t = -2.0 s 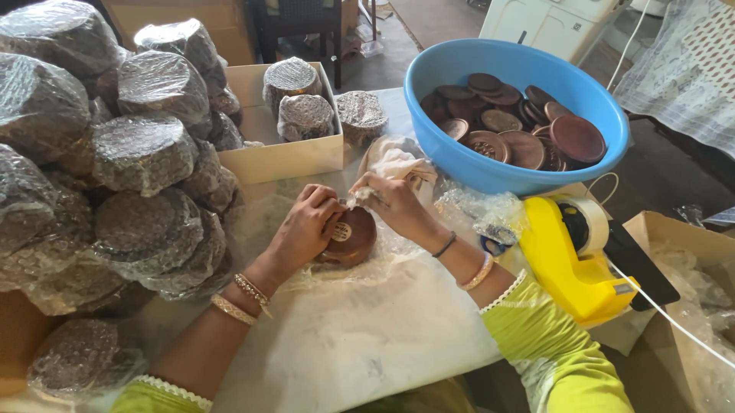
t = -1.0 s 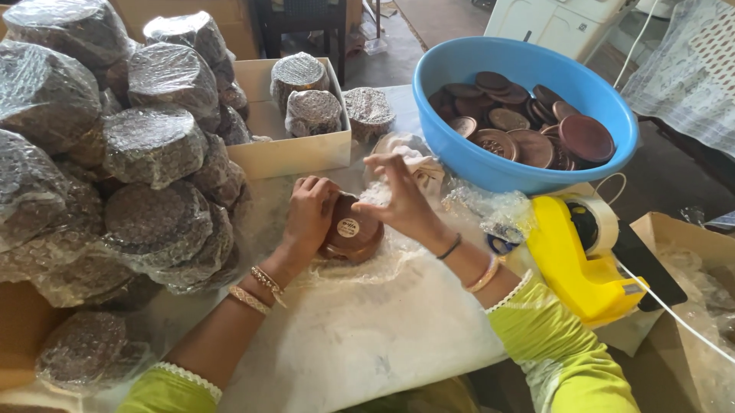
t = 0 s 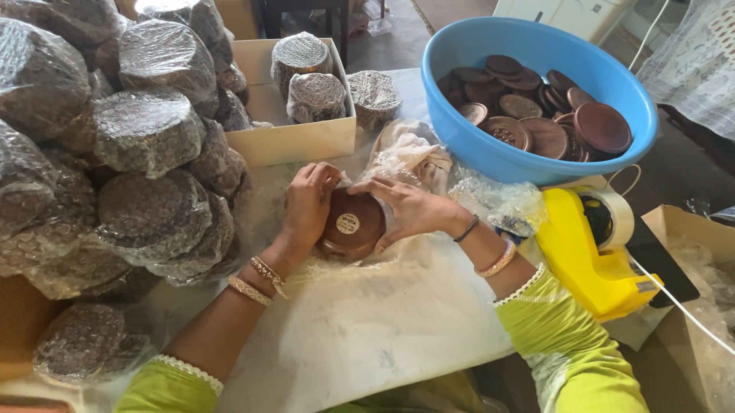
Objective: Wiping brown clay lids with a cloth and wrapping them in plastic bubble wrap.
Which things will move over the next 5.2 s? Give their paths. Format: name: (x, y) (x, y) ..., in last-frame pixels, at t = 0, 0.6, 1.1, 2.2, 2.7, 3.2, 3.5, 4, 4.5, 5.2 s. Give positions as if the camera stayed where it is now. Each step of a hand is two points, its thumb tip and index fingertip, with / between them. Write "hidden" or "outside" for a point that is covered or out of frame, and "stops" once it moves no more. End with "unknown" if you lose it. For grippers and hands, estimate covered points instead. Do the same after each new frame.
round brown clay lid with sticker: (351, 226) (349, 226) (348, 224) (349, 225) (343, 227) (334, 237) (342, 229) stops
clear bubble wrap sheet: (361, 227) (359, 225) (360, 221) (374, 215) (357, 222) (342, 233) (364, 219) (369, 216) (370, 215) (373, 207)
left hand: (332, 180)/(335, 173) (327, 174)/(329, 166) (328, 180)/(334, 170) (338, 234)/(348, 200) (331, 243)/(337, 205) (326, 231)/(336, 184) (341, 218)/(343, 170) (356, 182)/(345, 181) (353, 176)/(342, 172) (342, 171)/(332, 171)
right hand: (379, 254)/(349, 191) (379, 248)/(362, 189) (378, 247)/(358, 188) (395, 159)/(391, 146) (344, 179)/(340, 172) (339, 216)/(333, 216) (372, 165)/(358, 152) (363, 164)/(368, 158) (362, 164)/(361, 156) (380, 150)/(378, 134)

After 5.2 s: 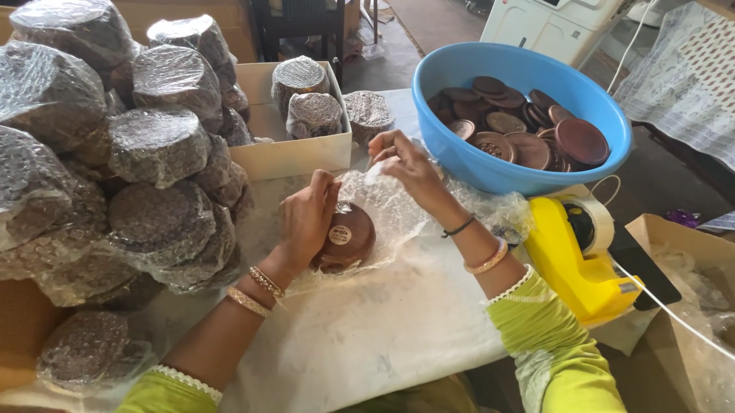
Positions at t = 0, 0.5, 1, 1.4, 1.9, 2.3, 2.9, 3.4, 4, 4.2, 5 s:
clear bubble wrap sheet: (370, 218) (372, 220) (369, 233) (363, 235) (348, 242) (354, 235) (372, 220) (373, 218) (372, 216) (371, 216) (360, 229)
left hand: (339, 184)/(330, 184) (345, 189)/(328, 161) (349, 229)/(352, 218) (330, 264)/(339, 235) (328, 257)/(337, 235) (328, 224)/(339, 189) (328, 183)/(328, 178) (363, 182)/(358, 172) (356, 170)/(354, 172) (350, 162)/(350, 168) (337, 187)/(342, 188)
right hand: (375, 164)/(373, 148) (374, 161)/(371, 166) (357, 186)/(367, 187) (354, 193)/(346, 187) (367, 247)/(358, 244) (359, 250)/(340, 203) (390, 163)/(381, 151) (382, 167)/(379, 155) (384, 164)/(384, 162) (393, 158)/(394, 157) (368, 205)/(374, 201)

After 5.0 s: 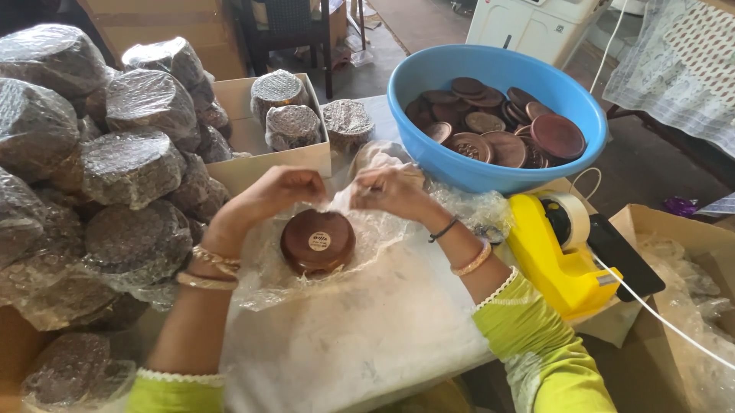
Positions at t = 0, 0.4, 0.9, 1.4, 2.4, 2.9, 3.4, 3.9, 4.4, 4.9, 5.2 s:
clear bubble wrap sheet: (342, 232) (322, 246) (317, 251) (316, 249) (330, 242) (327, 246) (319, 246) (320, 249) (331, 250) stops
left hand: (317, 192)/(322, 192) (288, 254)/(307, 243) (284, 275)/(287, 245) (311, 301)/(310, 291) (320, 242)/(329, 213) (321, 245)/(332, 220) (320, 242)/(330, 220) (321, 238)/(329, 231) (326, 276)/(333, 241) (330, 269)/(342, 255) (334, 253)/(338, 238)
right hand: (349, 208)/(356, 204) (338, 235)/(333, 243) (321, 251)/(299, 233) (324, 251)/(304, 237) (349, 237)/(343, 200) (366, 283)/(363, 254) (355, 251)/(358, 241) (349, 262)/(351, 250) (352, 267)/(350, 243) (353, 253)/(356, 243) (347, 246)/(358, 227)

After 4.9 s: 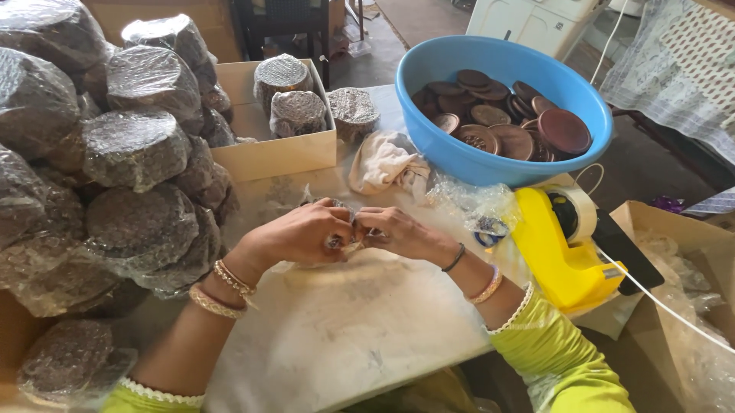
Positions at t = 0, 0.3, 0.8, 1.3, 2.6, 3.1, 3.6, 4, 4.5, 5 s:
clear bubble wrap sheet: (338, 239) (334, 244) (337, 239) (335, 240) (317, 250) (321, 250) (316, 248) (324, 242) (318, 243) (316, 240)
left hand: (338, 261)/(351, 247) (343, 245)/(347, 230) (345, 249)/(353, 243) (343, 246)/(355, 239) (336, 251)/(346, 225) (321, 254)/(333, 244) (315, 229)/(311, 220) (301, 237)/(306, 222) (301, 203)/(298, 182) (298, 176)/(302, 177)
right hand: (361, 246)/(364, 235) (354, 238)/(365, 220) (388, 264)/(371, 212) (370, 246)/(373, 236) (333, 218)/(322, 210) (341, 247)/(348, 229) (335, 247)/(335, 233) (337, 251)/(322, 213) (335, 246)/(323, 230) (333, 247)/(310, 220)

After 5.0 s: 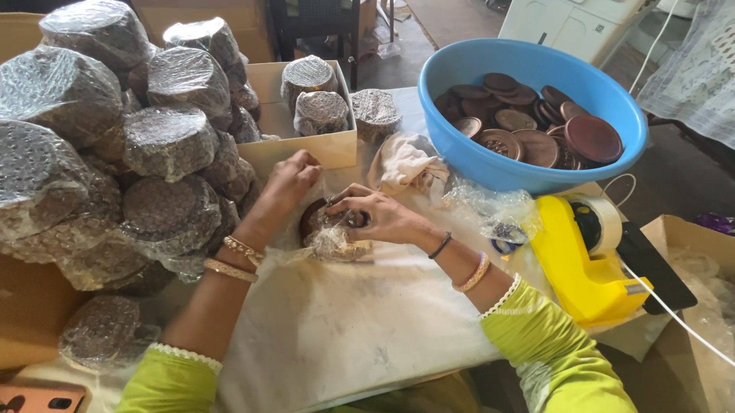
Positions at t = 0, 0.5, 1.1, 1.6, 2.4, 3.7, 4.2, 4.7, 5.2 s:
left hand: (317, 171)/(321, 172) (325, 186)/(329, 183) (334, 215)/(333, 207) (339, 233)/(338, 209) (339, 229)/(332, 198) (330, 227)/(331, 216) (342, 236)/(330, 209) stops
right hand: (347, 241)/(327, 213) (345, 237)/(338, 203) (344, 234)/(343, 198) (346, 213)/(343, 198) (366, 225)/(355, 210) (343, 237)/(333, 214) (343, 235)/(334, 215) (343, 229)/(342, 214) (354, 197)/(354, 196)

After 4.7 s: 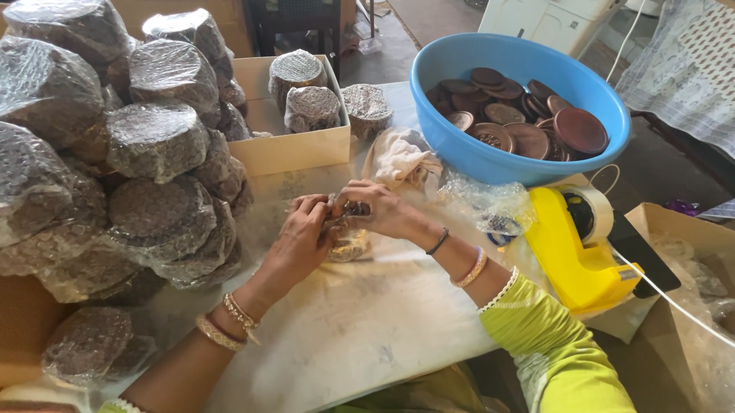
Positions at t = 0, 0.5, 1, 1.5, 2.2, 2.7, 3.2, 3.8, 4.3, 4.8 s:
strip of clear tape: hidden hidden hidden hidden hidden hidden (617, 248) (621, 262) (628, 275) (620, 302)
right hand: (340, 227)/(339, 212) (351, 194)/(351, 193) (430, 197)/(423, 185) (538, 249)/(529, 233) (643, 264)/(637, 253) (609, 251)/(613, 250) (637, 253)/(633, 254) (638, 282)/(645, 276) (633, 283)/(635, 286) (605, 302)/(605, 305)

